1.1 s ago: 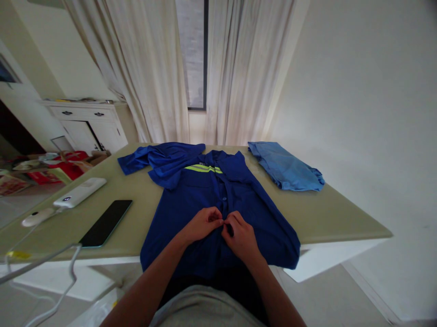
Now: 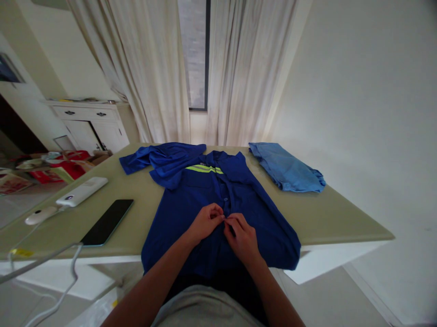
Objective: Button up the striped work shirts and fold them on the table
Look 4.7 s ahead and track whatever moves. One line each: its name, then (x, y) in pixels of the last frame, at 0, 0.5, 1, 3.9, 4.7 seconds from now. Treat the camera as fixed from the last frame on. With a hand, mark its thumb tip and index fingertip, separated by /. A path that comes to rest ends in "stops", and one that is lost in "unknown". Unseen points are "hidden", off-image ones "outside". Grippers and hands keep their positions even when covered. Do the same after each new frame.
left hand: (225, 217)/(223, 215) (227, 221)/(228, 216) (226, 223)/(227, 219) (119, 297)/(122, 289) (219, 195)/(219, 192)
right hand: (228, 224)/(223, 224) (230, 215)/(229, 220) (230, 216)/(228, 219) (311, 276)/(307, 284) (233, 213)/(238, 211)

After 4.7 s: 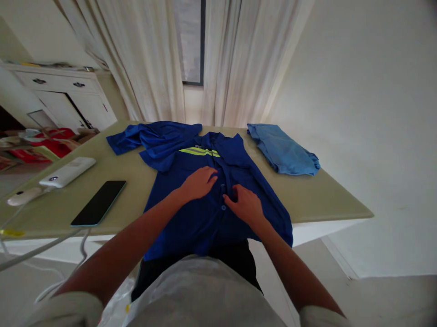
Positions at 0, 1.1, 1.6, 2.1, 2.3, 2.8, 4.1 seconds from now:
dark blue work shirt with neon stripes: (218, 186) (214, 171) (214, 175) (222, 183) (221, 172) (221, 176) (228, 181)
left hand: (215, 177)/(215, 174) (214, 144)/(214, 144) (211, 154)/(213, 151) (156, 143)/(151, 144) (179, 122)/(175, 122) (178, 167)/(187, 159) (210, 139)/(215, 137)
right hand: (229, 194)/(234, 192) (222, 180)/(218, 171) (209, 188)/(211, 182) (211, 163)/(212, 161) (204, 144)/(202, 148) (206, 146)/(205, 139) (193, 157)/(195, 151)

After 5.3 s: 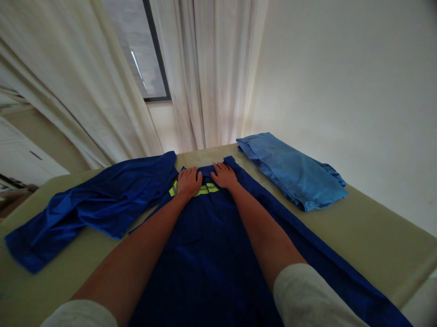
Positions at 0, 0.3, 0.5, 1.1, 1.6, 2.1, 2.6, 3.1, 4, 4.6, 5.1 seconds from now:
dark blue work shirt with neon stripes: (218, 232) (215, 235) (216, 234) (219, 237) (230, 276) (243, 319) outside (216, 256) (220, 304) (223, 304) (206, 279)
left hand: (200, 173)/(199, 169) (206, 177)/(207, 170) (220, 182)/(225, 172) outside outside outside unknown
right hand: (212, 173)/(214, 164) (211, 172)/(214, 164) (212, 173)/(213, 165) (214, 170)/(216, 167) (248, 204)/(249, 196) (358, 295)/(357, 268) outside/(411, 239) (283, 203)/(286, 195) (292, 244)/(282, 222) (270, 204)/(267, 190) (246, 190)/(248, 182)

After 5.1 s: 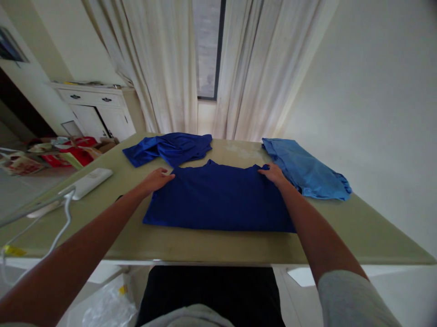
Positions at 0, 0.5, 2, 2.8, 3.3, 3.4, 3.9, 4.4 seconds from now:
dark blue work shirt with neon stripes: (220, 197) (220, 193) (270, 148) stops
black smartphone: (119, 197) hidden hidden (119, 210) (115, 221) stops
left hand: (176, 175)/(171, 172) (186, 161)/(183, 153) (246, 174)/(247, 173) (133, 208)/(113, 201) (127, 209)/(113, 207) (120, 206)/(113, 208) (118, 216)/(112, 208) (113, 212)/(112, 208)
right hand: (259, 169)/(262, 166) (259, 161)/(262, 151) (261, 175)/(259, 168) (260, 178)/(258, 175) (260, 179)/(261, 176) stops

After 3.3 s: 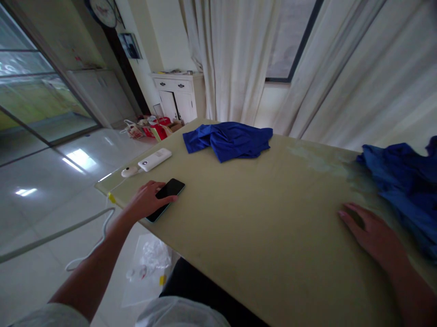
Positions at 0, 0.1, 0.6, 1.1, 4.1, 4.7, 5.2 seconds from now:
black smartphone: (165, 199) (165, 198) (164, 199) (163, 199) (166, 189) (167, 190) (163, 193)
left hand: (174, 193)/(167, 186) (170, 189)/(167, 186) (168, 196)/(166, 186) (164, 192)/(165, 186) (169, 206)/(155, 182) (169, 206)/(157, 183) (167, 203)/(156, 187)

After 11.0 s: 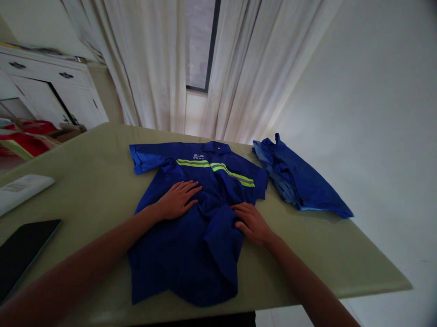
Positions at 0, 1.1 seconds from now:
left hand: (197, 201)/(203, 188) (220, 228)/(242, 219)
right hand: (238, 214)/(232, 214) (238, 169)/(236, 168)

